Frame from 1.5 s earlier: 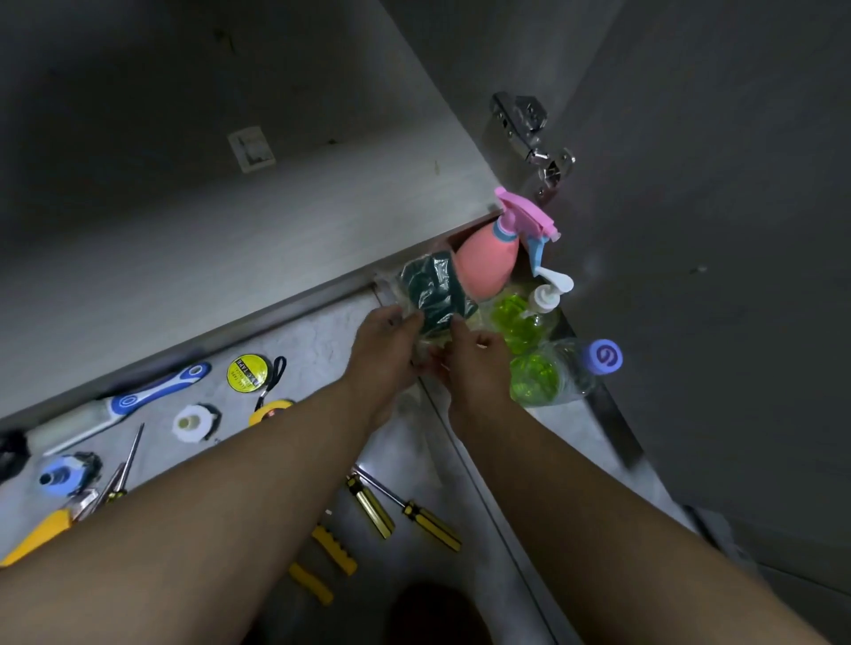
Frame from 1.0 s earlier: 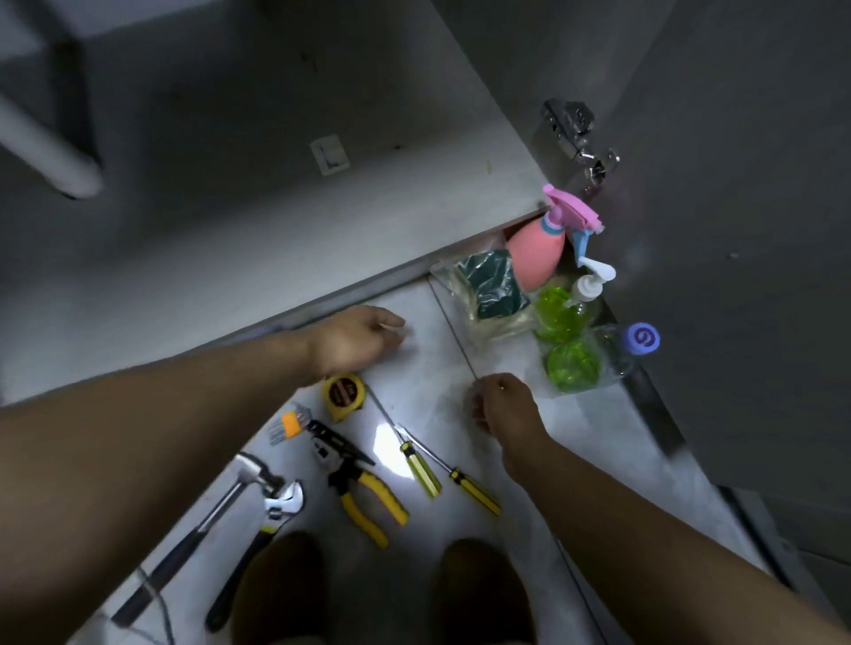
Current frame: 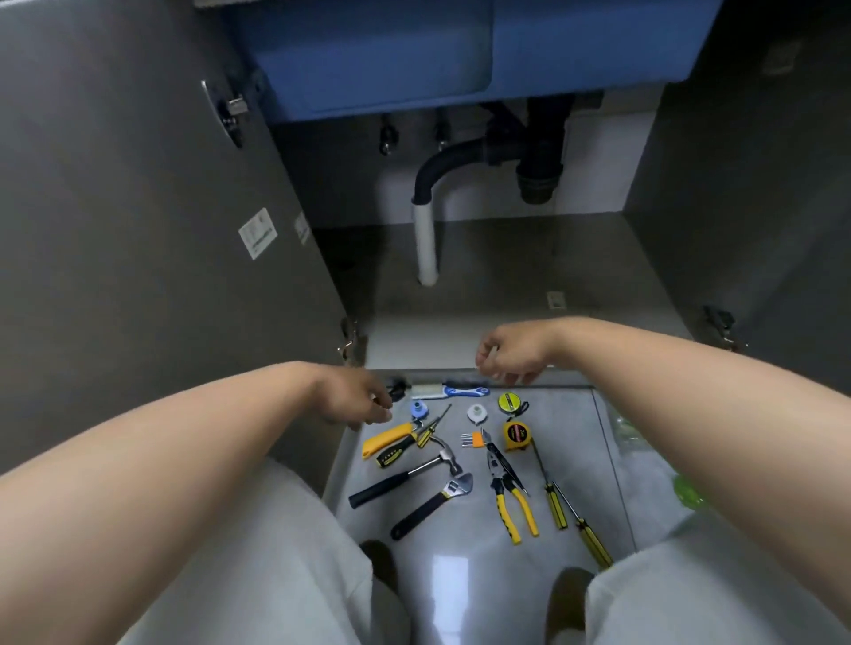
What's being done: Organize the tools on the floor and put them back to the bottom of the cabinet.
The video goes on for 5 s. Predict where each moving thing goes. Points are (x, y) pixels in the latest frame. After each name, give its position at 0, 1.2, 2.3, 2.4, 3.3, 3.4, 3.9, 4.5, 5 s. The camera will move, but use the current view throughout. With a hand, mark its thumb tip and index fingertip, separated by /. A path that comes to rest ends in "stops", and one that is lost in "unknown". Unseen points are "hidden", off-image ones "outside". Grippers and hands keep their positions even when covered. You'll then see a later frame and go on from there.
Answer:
yellow-labelled tape roll: (509, 402) (504, 402) (640, 459) stops
small black bundle: (398, 390) (397, 398) (576, 464) (577, 465) (648, 500) (648, 492) (663, 498) stops
blue and white brush: (447, 391) (447, 391) (447, 391) (447, 391) (447, 391) (447, 391) (452, 387) (462, 397) (562, 454)
left hand: (387, 416)/(387, 406) (387, 409)/(386, 398) (573, 458)/(579, 452) (570, 460)/(580, 452) (554, 487)/(571, 476) (534, 464)/(549, 459) (439, 397)/(442, 382) (448, 408)/(454, 391) (526, 439)/(542, 415)
right hand: (480, 367)/(480, 370) (504, 412)/(498, 390) (637, 473)/(655, 460) (632, 476)/(637, 471) (644, 482)/(647, 497) (627, 471)/(633, 483) (526, 429)/(523, 430) (492, 417)/(485, 400) (559, 461)/(558, 451)

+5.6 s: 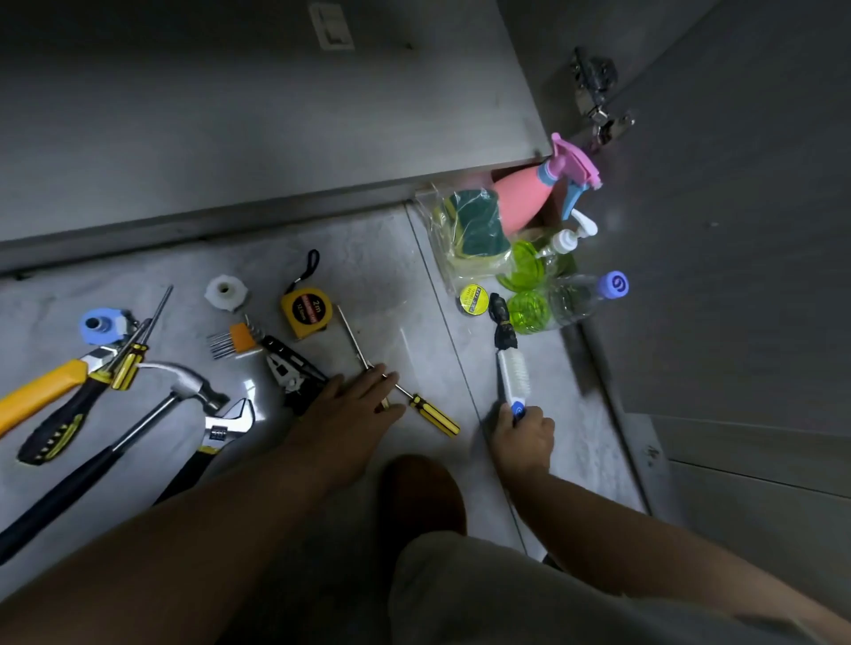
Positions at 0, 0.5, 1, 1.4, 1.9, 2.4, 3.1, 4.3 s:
small black bundle: (501, 322) (501, 322) (499, 302) (487, 300) stops
blue and white brush: (516, 403) (534, 378) (445, 422) stops
white plastic fitting: (226, 291) (226, 291) (226, 291) (226, 291) (226, 291) (222, 290) (395, 235) (388, 235)
blue plastic fitting: (102, 326) (102, 326) (102, 326) (102, 326) (102, 326) (100, 317) (236, 295) (409, 270)
long yellow striped screwdriver: (363, 359) (367, 355) (365, 352) (365, 362) (353, 380) stops
yellow striped flathead screwdriver: (418, 403) (418, 403) (418, 403) (414, 396) (397, 404) (394, 395) stops
left hand: (358, 438)/(407, 395) (361, 443)/(400, 401) (370, 430)/(399, 377) (350, 438)/(371, 387) (257, 365)/(282, 322) (114, 327)/(124, 304) (249, 296)/(248, 292) (303, 331)/(317, 330)
right hand: (508, 404)/(519, 416) (514, 371)/(530, 375) (483, 350)/(490, 326) (415, 414)/(425, 397) (366, 364)/(370, 331) (224, 303)/(204, 260) (412, 239)/(404, 236) (409, 281)/(413, 270)

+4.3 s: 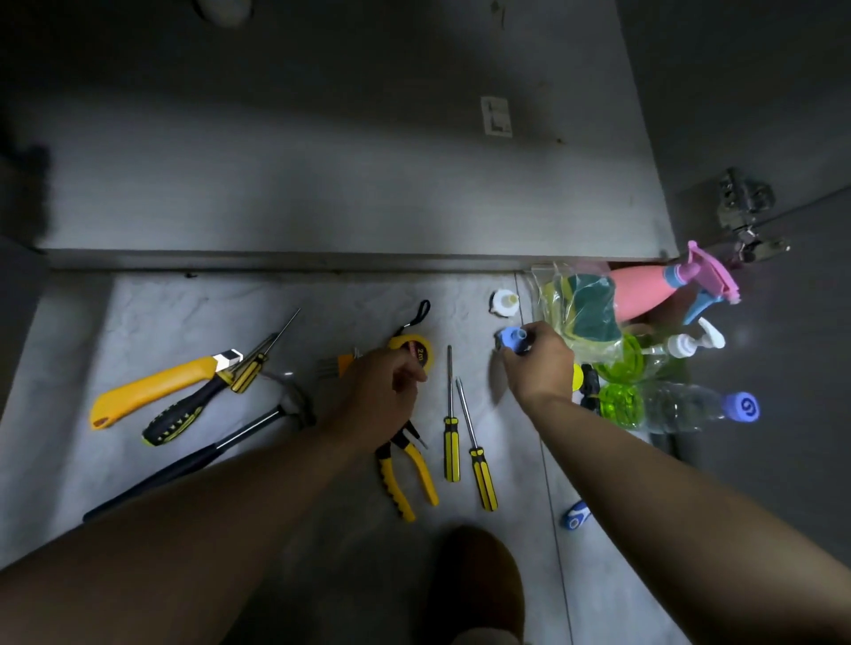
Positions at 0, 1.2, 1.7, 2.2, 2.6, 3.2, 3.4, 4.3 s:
claw hammer: (213, 450) (211, 451) (308, 426) (337, 427) (324, 426) (139, 371) (108, 382) (135, 360)
adjustable wrench: hidden (268, 492) (286, 498) (360, 472) (362, 462) (347, 466) (344, 469) (224, 429)
yellow-handled pliers: (400, 463) (380, 419) (406, 427) (418, 464) stops
yellow utility knife: (160, 386) (185, 394) (266, 388) (296, 400) (261, 415) stops
thick black-grip screwdriver: (202, 395) (203, 409) (289, 384) (327, 388) stops
small yellow screwdriver: (259, 359) (259, 359) (307, 354) (318, 347) (327, 340) stops
left hand: (408, 377)/(421, 379) (192, 486)/(176, 389) (290, 458)/(261, 383) (293, 484)/(275, 425) (274, 495)/(301, 469) (132, 446)/(150, 426) (117, 449)/(132, 408) (159, 415)/(108, 351)
right hand: (510, 349)/(516, 339) (334, 484)/(341, 433) (333, 467)/(312, 439) (405, 436)/(392, 443) (407, 432)/(385, 426) (376, 429)/(360, 425) (382, 439)/(366, 431) (261, 373)/(259, 381)

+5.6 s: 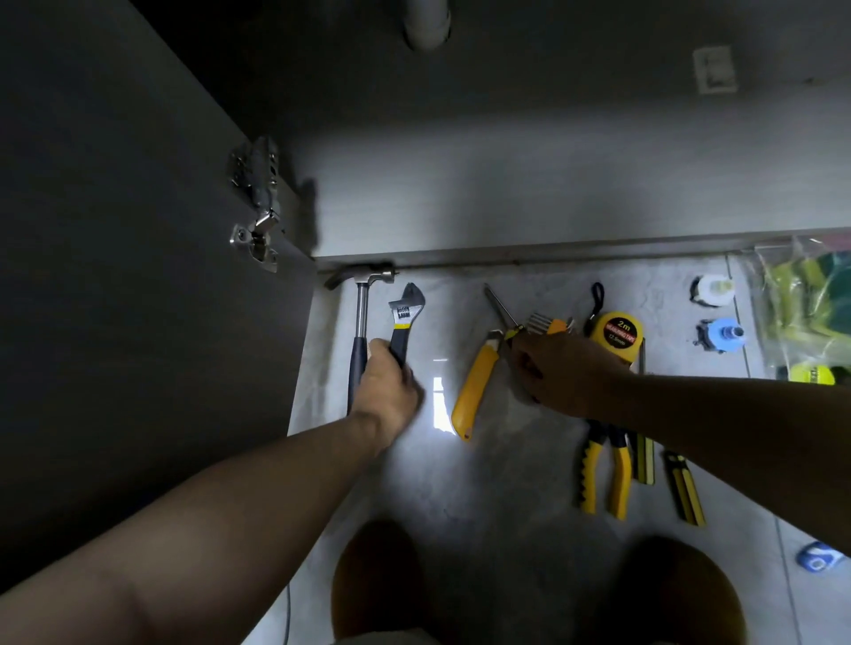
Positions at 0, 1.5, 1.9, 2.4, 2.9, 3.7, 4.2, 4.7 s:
yellow-handled pliers: (606, 455) (619, 447) (613, 438) (605, 413) (473, 347) (454, 357) (446, 352) (464, 353)
yellow utility knife: (475, 386) (500, 358) (512, 356) (546, 378) (528, 420) (529, 386) (518, 380) (535, 386)
thick black-grip screwdriver: (512, 335) (512, 335) (535, 360) (560, 370) (558, 329) (558, 329) (558, 329) (569, 372)
small yellow screwdriver: (507, 319) (507, 319) (507, 319) (573, 318) stops
left hand: (404, 370)/(396, 364) (482, 410)/(509, 337) (509, 400)/(545, 340) (546, 410)/(568, 370) (460, 349)/(465, 357) (475, 394)/(429, 355) (461, 385)/(420, 351) (536, 431)/(547, 382)
right hand: (520, 365)/(523, 365) (596, 437)/(637, 445) (584, 467)/(609, 408) (575, 414)/(610, 368) (469, 375)/(492, 337) (521, 442)/(517, 378) (518, 413)/(515, 355) (548, 388)/(579, 402)

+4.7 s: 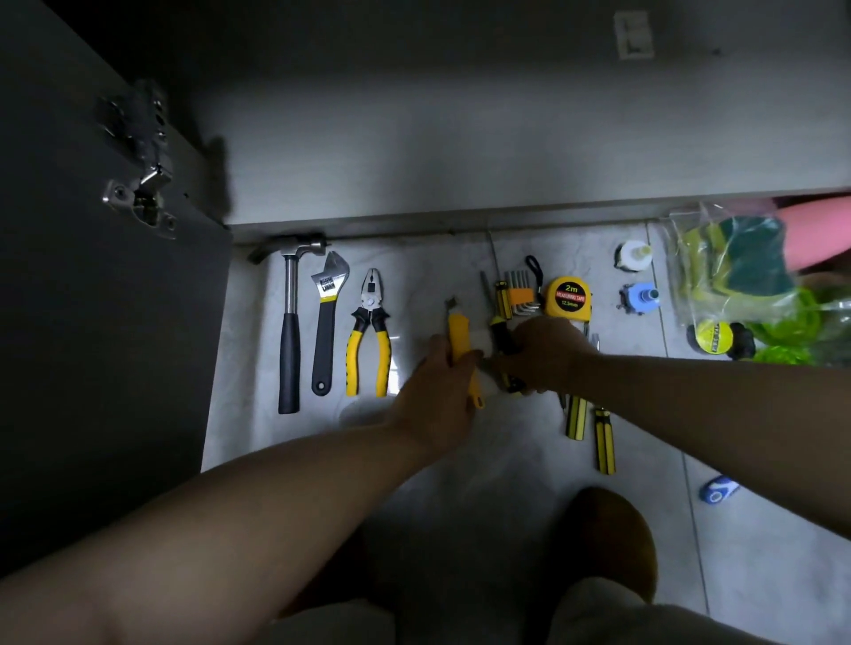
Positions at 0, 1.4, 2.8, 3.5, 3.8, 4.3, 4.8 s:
yellow-handled pliers: (370, 330) (370, 330) (370, 330) (364, 291) stops
yellow utility knife: (463, 352) (521, 397) stops
thick black-grip screwdriver: (503, 339) (424, 318) (417, 335) (419, 331) (420, 331) (408, 329) (402, 328)
long yellow striped screwdriver: (577, 412) (578, 386) (445, 325) (439, 318) stops
left hand: (472, 398)/(482, 350) (438, 353)/(413, 319) (414, 393)/(417, 318) (385, 372)/(397, 305) (422, 389)/(427, 317) (408, 376)/(409, 320) (403, 378)/(399, 317)
right hand: (483, 356)/(513, 368) (549, 391)/(571, 416) (437, 348)/(455, 338) (438, 348)/(451, 330) (441, 350)/(452, 331) (428, 342)/(444, 328) (548, 348)/(564, 363)

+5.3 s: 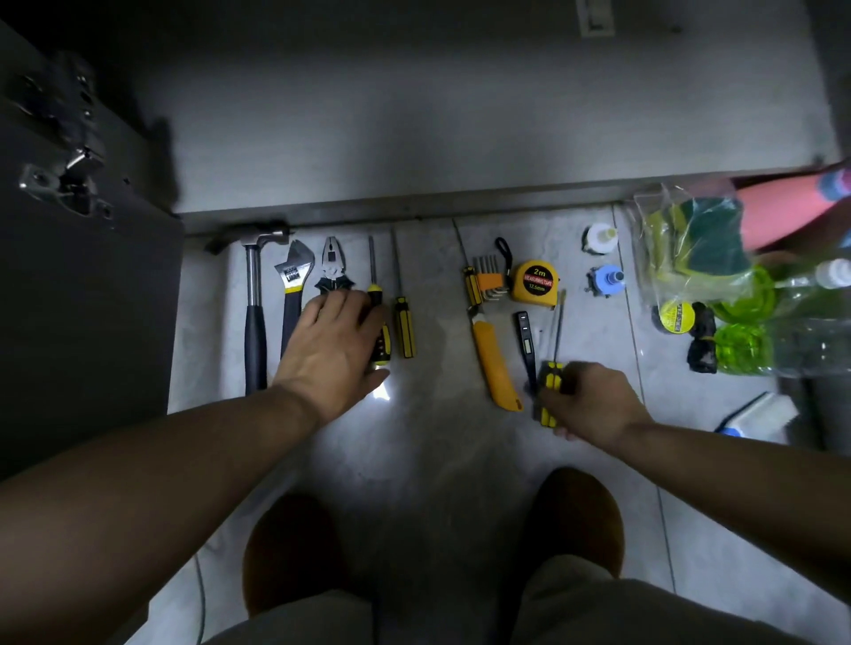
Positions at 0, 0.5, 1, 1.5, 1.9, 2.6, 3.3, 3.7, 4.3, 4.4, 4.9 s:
yellow utility knife: (493, 360) (493, 360) (493, 360) (493, 360) (493, 360) (493, 360) (496, 353) (529, 369) (557, 362) (563, 363) (526, 302)
yellow striped flathead screwdriver: (553, 372) (443, 319) (438, 306) (423, 282) (426, 284) (434, 308) stops
small yellow screwdriver: (469, 271) (469, 271) (469, 271) (469, 271) (469, 271) (469, 271) (463, 272) (465, 307) stops
black voltage tester pen: (527, 350) (527, 350) (527, 350) (527, 350) (527, 350) (527, 350) (527, 350) (527, 350) (527, 350) (601, 330) (548, 371)
left hand: (385, 374)/(379, 307) (393, 367)/(393, 299) (381, 366)/(373, 305) (373, 371)/(371, 312) (377, 370)/(374, 310) (379, 373)/(376, 309) (494, 419)/(515, 358) (533, 417)/(552, 356) (501, 418)/(533, 385) (506, 413)/(529, 395) (502, 331)/(503, 331)
right hand: (536, 391)/(551, 405) (446, 340)/(462, 353) (436, 326)/(449, 302) (398, 326)/(411, 332) (420, 314)/(437, 300) (427, 316)/(449, 328) (467, 292)/(482, 290) (477, 335)/(490, 337) (524, 380)/(525, 344) (519, 377)/(526, 343) (542, 308)/(545, 276)

